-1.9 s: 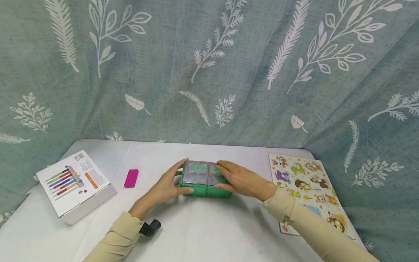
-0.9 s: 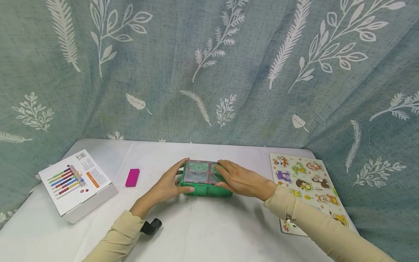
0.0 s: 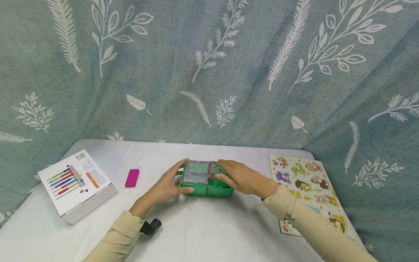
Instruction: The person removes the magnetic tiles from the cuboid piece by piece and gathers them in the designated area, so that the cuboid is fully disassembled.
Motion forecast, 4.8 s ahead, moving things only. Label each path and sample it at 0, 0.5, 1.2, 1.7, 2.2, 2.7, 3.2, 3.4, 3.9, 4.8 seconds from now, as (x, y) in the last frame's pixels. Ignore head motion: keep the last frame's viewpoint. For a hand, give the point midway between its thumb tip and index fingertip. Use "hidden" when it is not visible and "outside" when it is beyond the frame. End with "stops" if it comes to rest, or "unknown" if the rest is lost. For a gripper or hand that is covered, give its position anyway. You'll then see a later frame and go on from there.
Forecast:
green magnetic tile cuboid: (207, 183) (207, 183) (208, 184) (207, 184) (203, 189) (201, 191) stops
pink square magnetic tile: (220, 170) (222, 160) (223, 156) (222, 157) (219, 153) (217, 156) (213, 159) (211, 157) (206, 154) (204, 154)
pink square magnetic tile: (196, 172) (197, 172) (197, 173) (195, 174) (191, 180) (188, 183) stops
right hand: (208, 169) (214, 150) (210, 160) (208, 162) (207, 158) (211, 156) (212, 159) (210, 159) (205, 158) (203, 158)

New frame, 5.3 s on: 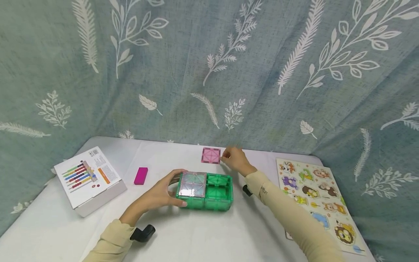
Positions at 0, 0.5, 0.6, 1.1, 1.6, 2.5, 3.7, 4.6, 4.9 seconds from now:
pink square magnetic tile: (192, 184) (193, 184) (192, 184) (192, 184) (191, 184) (191, 184) (191, 184) (193, 174) (193, 167)
right hand: (213, 158) (205, 163) (203, 164) (190, 180) (187, 186) (187, 186) (186, 186) (186, 175) (188, 173)

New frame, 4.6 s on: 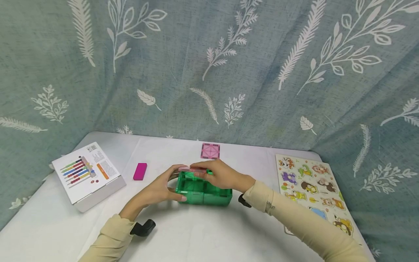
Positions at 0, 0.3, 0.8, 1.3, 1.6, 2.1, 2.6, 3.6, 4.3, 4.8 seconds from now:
pink square magnetic tile: (192, 170) (193, 164) (193, 161) (194, 160) (194, 159) (197, 158) (224, 142) (235, 153) stops
right hand: (186, 172) (187, 170) (187, 165) (186, 167) (185, 166) (189, 162) (215, 139) (232, 145) stops

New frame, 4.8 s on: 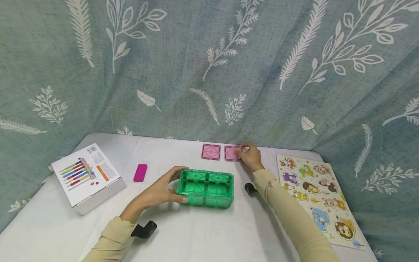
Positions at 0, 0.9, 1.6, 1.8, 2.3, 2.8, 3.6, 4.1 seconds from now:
right hand: (231, 147) (231, 149) (230, 150) (220, 156) (208, 173) (212, 181) (213, 181) (218, 181)

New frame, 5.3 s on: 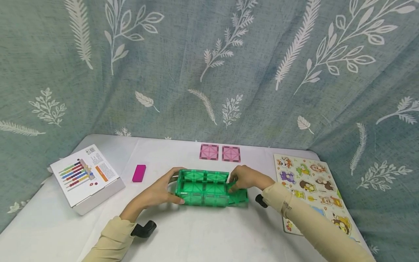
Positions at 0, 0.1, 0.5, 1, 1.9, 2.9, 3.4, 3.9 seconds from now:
green square magnetic tile: (238, 195) (238, 196) (238, 197) (239, 198) (247, 184) (256, 157) (253, 156) (252, 156)
right hand: (221, 188) (221, 188) (221, 189) (222, 190) (237, 176) (254, 154) stops

